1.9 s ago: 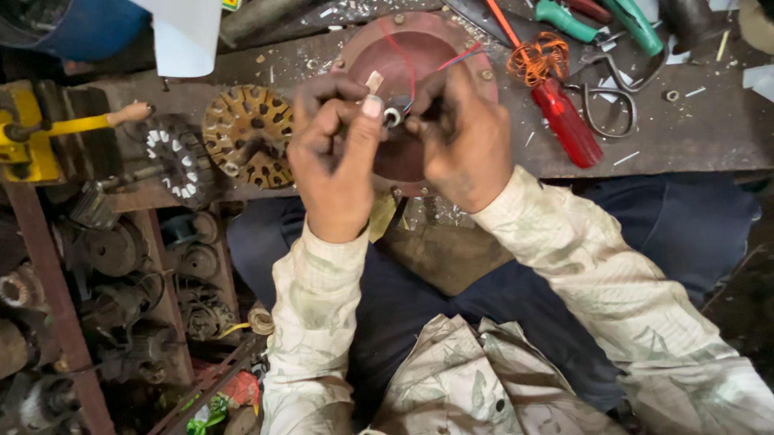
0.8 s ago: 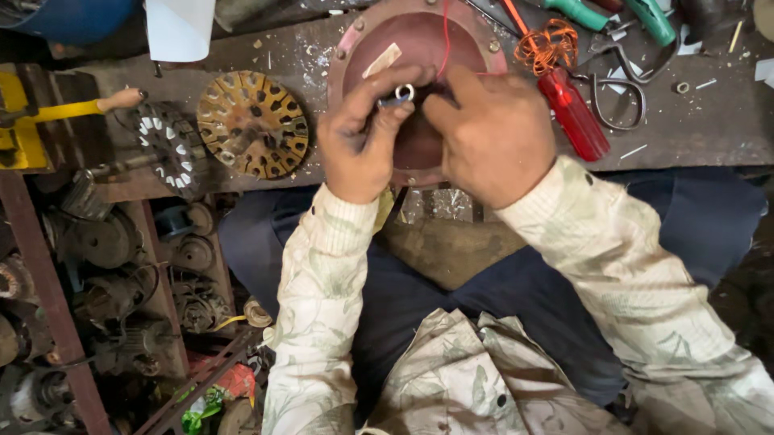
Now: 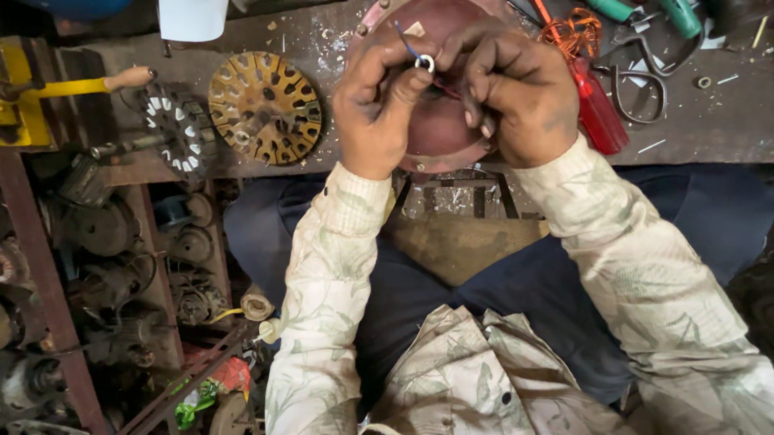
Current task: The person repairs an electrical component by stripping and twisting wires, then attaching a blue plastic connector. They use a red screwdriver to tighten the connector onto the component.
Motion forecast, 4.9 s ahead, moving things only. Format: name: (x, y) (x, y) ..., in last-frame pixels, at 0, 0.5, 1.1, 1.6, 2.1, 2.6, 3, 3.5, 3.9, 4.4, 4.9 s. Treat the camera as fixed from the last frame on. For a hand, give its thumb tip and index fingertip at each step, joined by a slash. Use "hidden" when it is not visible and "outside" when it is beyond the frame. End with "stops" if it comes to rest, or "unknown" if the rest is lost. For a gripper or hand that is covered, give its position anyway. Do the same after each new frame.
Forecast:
red and blue lead wires: (447, 89) (491, 82) (459, 103) (455, 112) (439, 114) (435, 131) (442, 127) (438, 125) (440, 120) (453, 121) (459, 126)
metal wire stripper: hidden hidden hidden hidden hidden (444, 123) (446, 118) (442, 123) (442, 115) (456, 106) (464, 97)
left hand: (431, 67)/(425, 47) (428, 67)/(423, 53) (434, 84)/(411, 87) (426, 110)/(427, 93) (418, 118)/(410, 96) (413, 116)/(409, 107) (421, 121)/(415, 108) (426, 130)/(417, 119) (426, 127)/(415, 117) (415, 122)/(407, 95) (433, 73)/(430, 49)
right hand: (476, 80)/(485, 95) (456, 133)/(451, 134) (448, 162)/(444, 154) (498, 146)/(490, 131) unknown

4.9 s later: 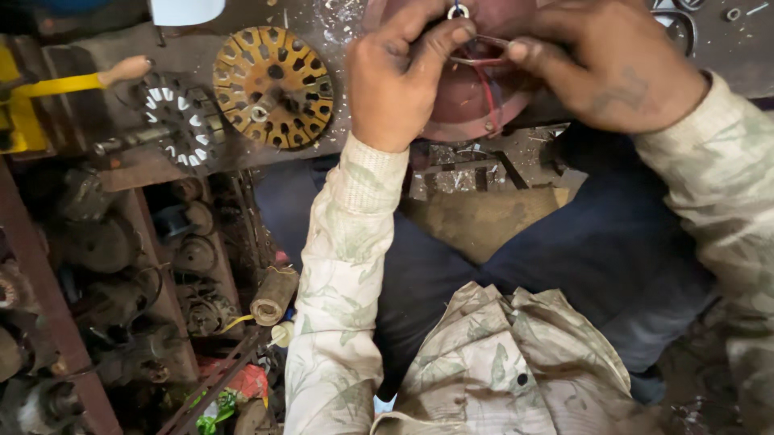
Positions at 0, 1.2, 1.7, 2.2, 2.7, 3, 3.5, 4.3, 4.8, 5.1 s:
round maroon motor housing: (457, 48) (464, 47) (465, 62) (463, 60) (460, 48) (452, 42) (448, 39) stops
red and blue lead wires: (486, 82) (487, 76) (485, 88) (462, 91) (464, 87) (458, 81) (454, 90) (458, 80) (459, 96) (461, 78)
metal wire stripper: (489, 52) (488, 39) (480, 42) (473, 46) (471, 41) (469, 39) (457, 56) (508, 79) hidden hidden
left hand: (456, 26)/(452, 1) (462, 35)/outside (462, 20)/(458, 14) (452, 16)/(452, 3) (461, 21)/outside (453, 19)/outside (453, 17)/outside (449, 41)/(411, 24) (446, 70)/(434, 67) (458, 93)/(441, 78)
right hand: (513, 61)/(505, 30) (493, 50)/(484, 26) unknown

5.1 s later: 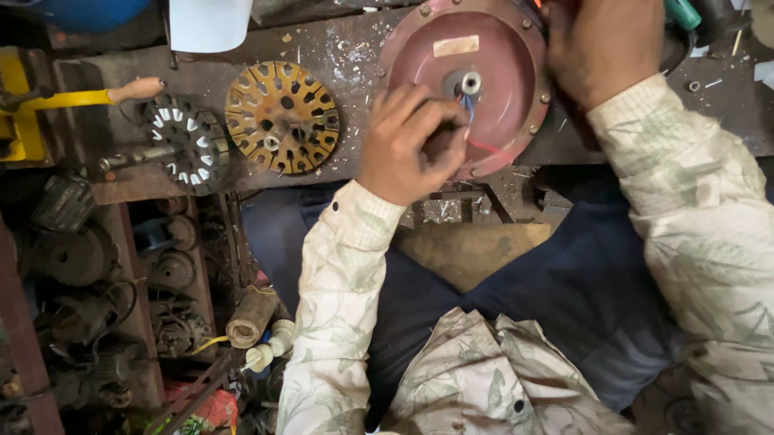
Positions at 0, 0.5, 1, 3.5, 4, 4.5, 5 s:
round maroon motor housing: (464, 87) (464, 87) (464, 87) (490, 74) (473, 81) stops
red and blue lead wires: (469, 121) (462, 128) (470, 122) (481, 150) (462, 121) (443, 90) (422, 58)
blue capacitor connector with clamp and yellow leads: hidden hidden hidden hidden (635, 120) (537, 152) (530, 152)
left hand: (465, 134)/(452, 120) (456, 121)/(452, 113) (456, 156)/(455, 149) (533, 63)/(528, 36) (482, 101)/(492, 47) (464, 73)/(482, 51) (464, 129)/(448, 95)

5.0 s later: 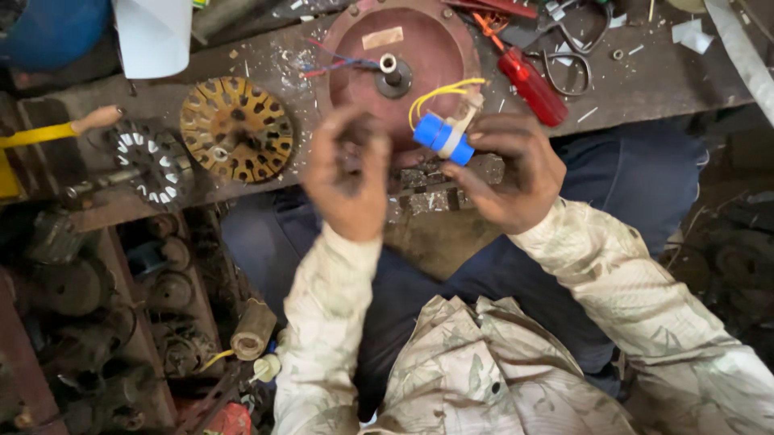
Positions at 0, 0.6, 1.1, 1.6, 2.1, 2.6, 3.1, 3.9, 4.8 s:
blue capacitor connector with clamp and yellow leads: (444, 139) (413, 137) (392, 132) (406, 138) (422, 152) (432, 158) (438, 159) (391, 108) (394, 99)
left hand: (377, 127)/(355, 98) (409, 150)/(391, 104) (371, 140)/(370, 104) (391, 145)/(390, 104) (403, 161)/(408, 121) (421, 170)/(416, 125) (436, 176)/(425, 131) (365, 87)/(336, 66) (387, 72)/(386, 52)
right hand: (447, 165)/(481, 138) (660, 6)/outside outside (454, 159)/(458, 146) (465, 146)/(469, 140) (472, 146)/(476, 148) (468, 143)/(475, 134) (415, 85)/(408, 58) (409, 86)/(414, 53)

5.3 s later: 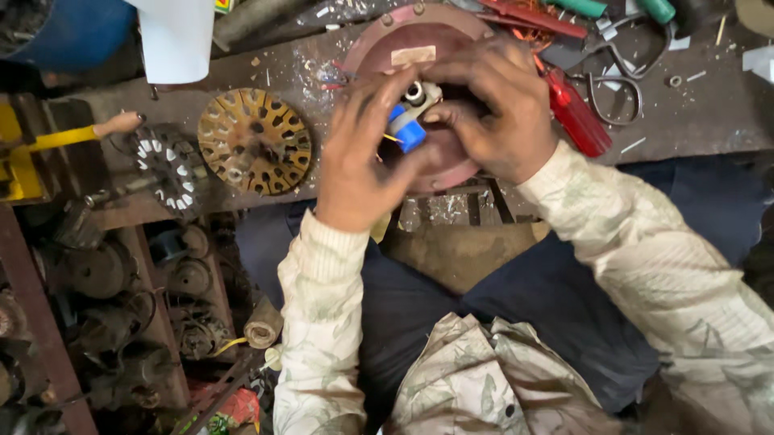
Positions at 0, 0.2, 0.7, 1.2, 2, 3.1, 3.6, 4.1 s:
long red screwdriver: (568, 103) (568, 103) (568, 103) (568, 103) (568, 103) (568, 103) (568, 103) (551, 97)
left hand: (434, 154)/(407, 70) (420, 130)/(397, 71) (426, 140)/(388, 78) (430, 136)/(400, 77) (435, 150)/(397, 73) (430, 153)/(399, 75) (433, 151)/(398, 76) (422, 116)/(403, 71)
right hand: (429, 111)/(440, 73) (428, 116)/(438, 71) (435, 114)/(444, 107) (436, 113)/(447, 110) (436, 118)/(444, 105) (427, 114)/(436, 103) (443, 113)/(456, 100) (555, 113)/(577, 89)

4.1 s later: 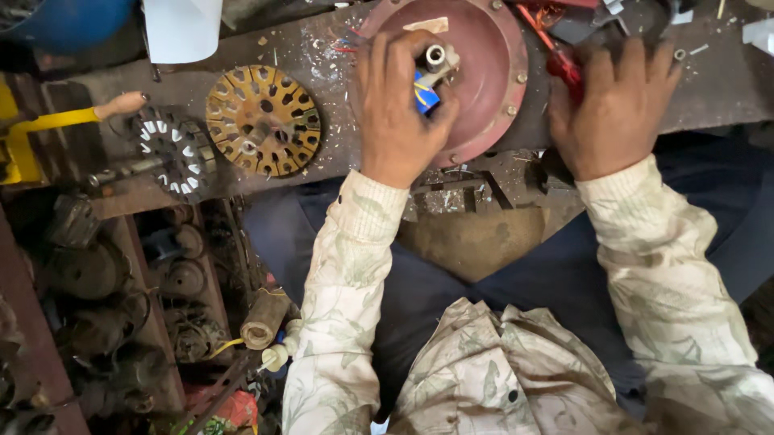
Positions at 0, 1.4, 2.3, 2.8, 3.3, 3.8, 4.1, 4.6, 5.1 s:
round maroon motor housing: (440, 75) (439, 73) (424, 82) (424, 82) (424, 82) (424, 82) (424, 82) (424, 82) (434, 57)
blue capacitor connector with clamp and yellow leads: (426, 92) (427, 93) (401, 95) (401, 95) (401, 95) (401, 95) (401, 95) (401, 95) (421, 83)
long red screwdriver: (565, 68) (556, 235) (440, 279) outside (465, 302) (479, 282) (474, 278) (579, 228) (546, 224)
left hand: (441, 88)/(427, 39) (455, 80)/(433, 36) (331, 230)/(384, 220) outside (396, 275)/(454, 269) (429, 279)/(473, 264) (468, 298)/(487, 276) (462, 138)/(416, 68) (440, 83)/(422, 20)
right hand: (566, 86)/(588, 60) (608, 317)/(617, 289) (498, 330)/(496, 280) (599, 389)/(587, 332) (548, 356)/(547, 300) (552, 330)/(536, 281) (545, 323)/(543, 288) (587, 317)/(621, 275) (586, 310)/(597, 305)

